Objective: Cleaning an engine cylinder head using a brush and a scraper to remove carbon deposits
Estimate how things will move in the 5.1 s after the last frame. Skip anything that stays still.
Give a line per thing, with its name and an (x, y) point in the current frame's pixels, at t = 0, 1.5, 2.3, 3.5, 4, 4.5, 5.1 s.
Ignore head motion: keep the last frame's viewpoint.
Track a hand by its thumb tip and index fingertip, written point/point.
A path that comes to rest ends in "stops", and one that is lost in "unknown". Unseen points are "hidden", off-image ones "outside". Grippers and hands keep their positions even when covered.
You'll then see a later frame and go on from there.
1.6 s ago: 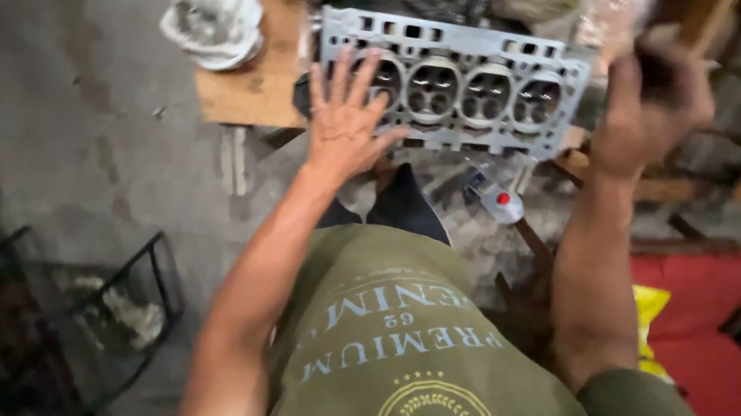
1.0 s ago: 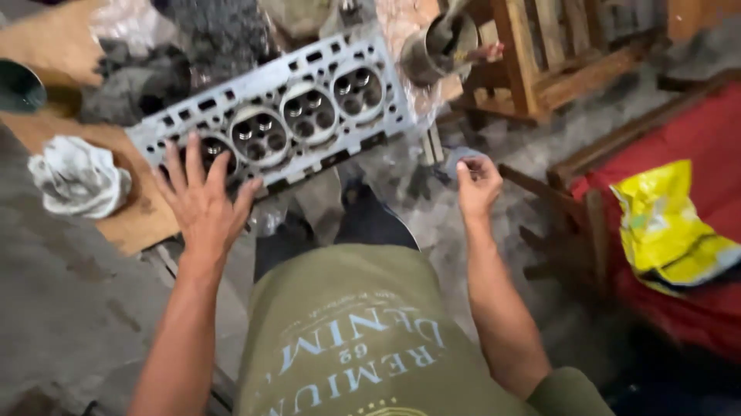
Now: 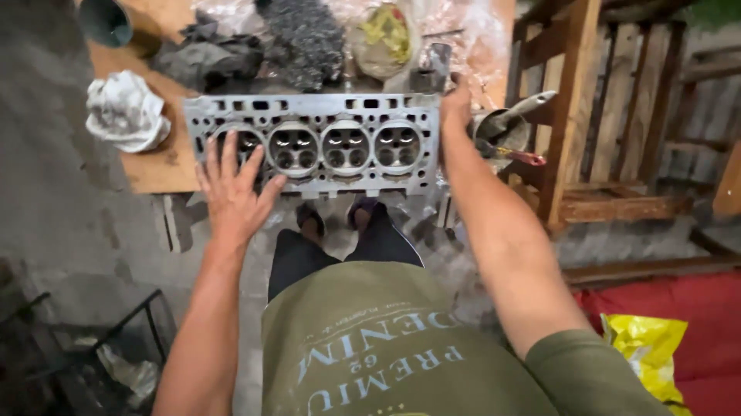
wooden-handled paintbrush with dark bristles: (439, 65) (298, 268) (266, 216) (212, 81) (223, 88) (206, 83) (231, 99)
left hand: (283, 177)/(259, 145) (269, 196)/(251, 162) (237, 214)/(238, 208) (283, 189)/(268, 173) stops
right hand: (429, 85)/(447, 73) (310, 226)/(290, 224) (268, 225)/(266, 184) (214, 124)/(214, 119) (219, 127)/(221, 121) (210, 132)/(211, 123) (220, 137)/(219, 130)

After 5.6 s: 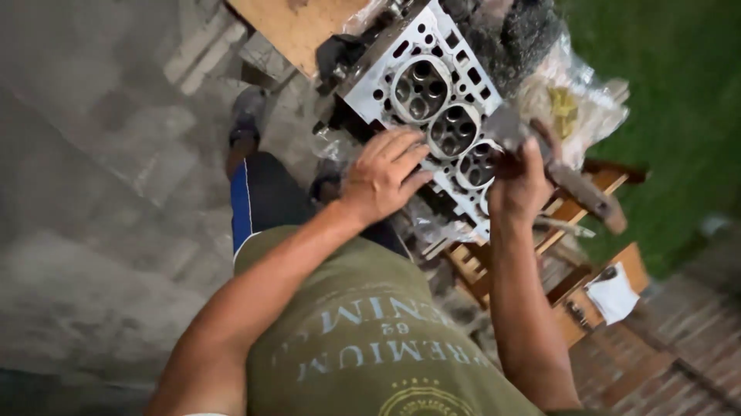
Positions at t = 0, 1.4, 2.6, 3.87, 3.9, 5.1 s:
wooden-handled paintbrush with dark bristles: (551, 169) (410, 140) (395, 84) (357, 66) (357, 63) (378, 81)
left hand: (435, 175)/(428, 147) (419, 120)/(430, 92) (389, 80)/(421, 91) (369, 59)/(413, 88) (372, 62)/(414, 87) (354, 57)/(408, 92)
right hand: (518, 139)/(528, 127) (403, 152)/(423, 126) (391, 75)/(418, 85) (381, 77)/(410, 87) (381, 77)/(409, 87) (390, 96)/(420, 99)

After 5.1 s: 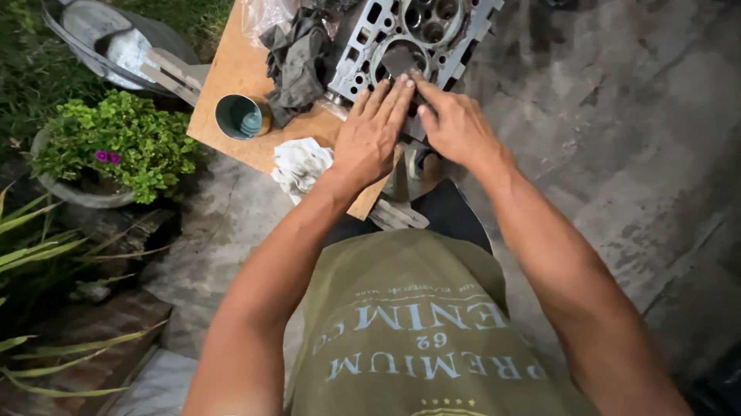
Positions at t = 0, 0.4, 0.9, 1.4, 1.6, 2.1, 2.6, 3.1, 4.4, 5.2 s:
wooden-handled paintbrush with dark bristles: (408, 125) (407, 124) (411, 125) (411, 127) (408, 129) (408, 127) (404, 128) (405, 123) (436, 100) (446, 70)
left hand: (390, 138)/(407, 87) (393, 151)/(406, 88) (386, 149)/(410, 89) (384, 152)/(410, 90) (385, 152)/(409, 90) (385, 152)/(409, 90) (393, 153)/(407, 91) (386, 156)/(408, 92) (413, 128)/(416, 75) (412, 131)/(418, 75)
right hand: (418, 113)/(413, 77) (415, 110)/(411, 81) (422, 116)/(412, 84) (420, 116)/(414, 83) (417, 118)/(412, 87) (419, 115)/(413, 83) (412, 115)/(410, 85) (414, 115)/(412, 82) (439, 100)/(438, 85) (456, 72)/(445, 55)

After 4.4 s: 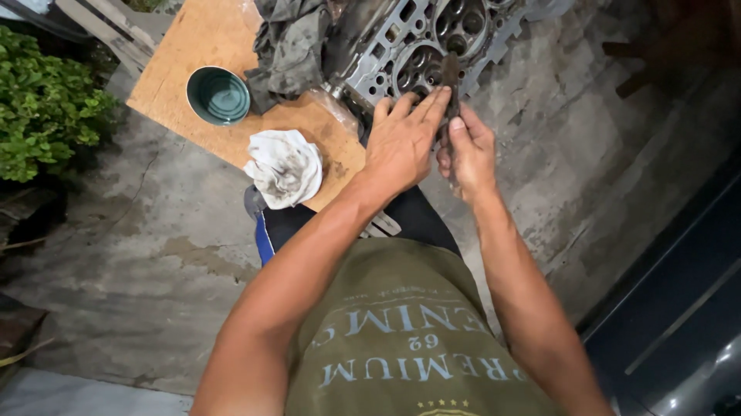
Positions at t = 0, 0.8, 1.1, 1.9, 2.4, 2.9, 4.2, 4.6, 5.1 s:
wooden-handled paintbrush with dark bristles: (450, 116) (467, 88) (463, 81) (456, 106) (451, 101) (446, 96) (526, 152) (415, 12) (402, 13)
left hand: (428, 141)/(444, 88) (431, 146)/(450, 91) (427, 144)/(450, 86) (418, 155)/(432, 110) (420, 152)/(432, 111) (425, 150)/(432, 116) (446, 129)/(445, 125) (446, 128)/(394, 109) (439, 131)/(394, 111)
right hand: (457, 117)/(452, 100) (479, 93)/(467, 72) (474, 94)/(458, 72) (463, 126)/(446, 98) (456, 116)/(437, 89) (454, 114)/(436, 87) (492, 144)/(464, 133) (410, 27)/(420, 13) (397, 37)/(401, 27)

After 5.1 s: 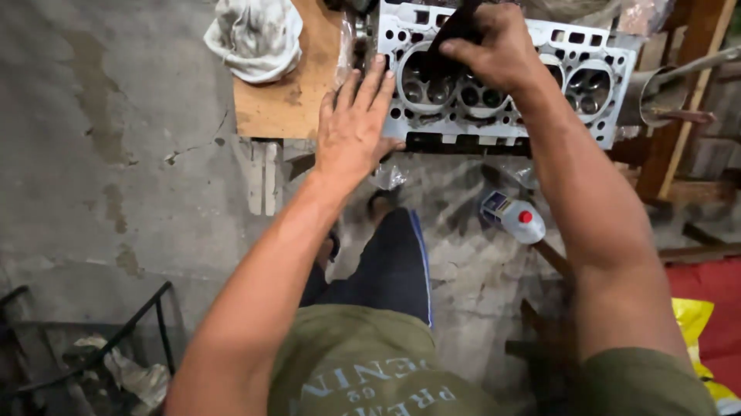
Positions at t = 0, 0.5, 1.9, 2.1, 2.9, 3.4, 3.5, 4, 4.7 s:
wooden-handled paintbrush with dark bristles: (463, 21) (442, 3) (392, 48) (427, 21) (533, 9) stops
left hand: (398, 142)/(388, 70) (400, 142)/(390, 66) (396, 146)/(389, 72) (395, 141)/(393, 68) (427, 135)/(424, 70) (426, 136)/(424, 73) stops
right hand: (443, 35)/(453, 30) (437, 41)/(449, 36) (418, 56)/(420, 59) (446, 51)/(420, 34) (511, 40)/(521, 31) (510, 38)/(515, 30) (510, 37)/(518, 30) (509, 40)/(517, 35) (502, 42)/(518, 40)

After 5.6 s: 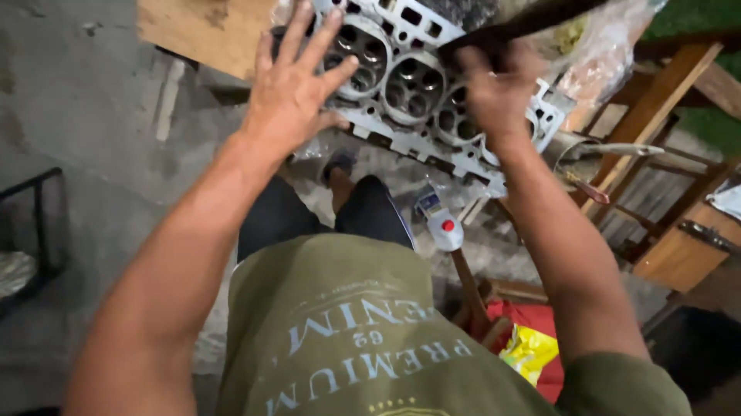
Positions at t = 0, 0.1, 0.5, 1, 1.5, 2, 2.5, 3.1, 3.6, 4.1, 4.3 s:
wooden-handled paintbrush with dark bristles: (521, 25) (550, 28) (484, 36) (480, 27) (465, 31) (443, 18) (436, 21) (568, 97) (572, 197) (429, 217) (430, 213)
left hand: (342, 121)/(356, 58) (342, 119)/(358, 55) (344, 122)/(359, 55) (343, 124)/(358, 57) (342, 119)/(359, 54) (344, 120)/(358, 54) (341, 120)/(359, 56) (344, 120)/(360, 56) (349, 121)/(367, 59) (386, 163)/(388, 160) (384, 171)/(377, 168)
right hand: (459, 59)/(478, 66) (496, 46)/(509, 42) (450, 60)/(457, 58) (442, 52)/(449, 49) (429, 51)/(437, 53) (423, 56)/(435, 51) (421, 52)/(438, 53) (499, 104)/(505, 104) (528, 170)/(548, 164) (394, 194)/(417, 189) (406, 215)/(430, 185)

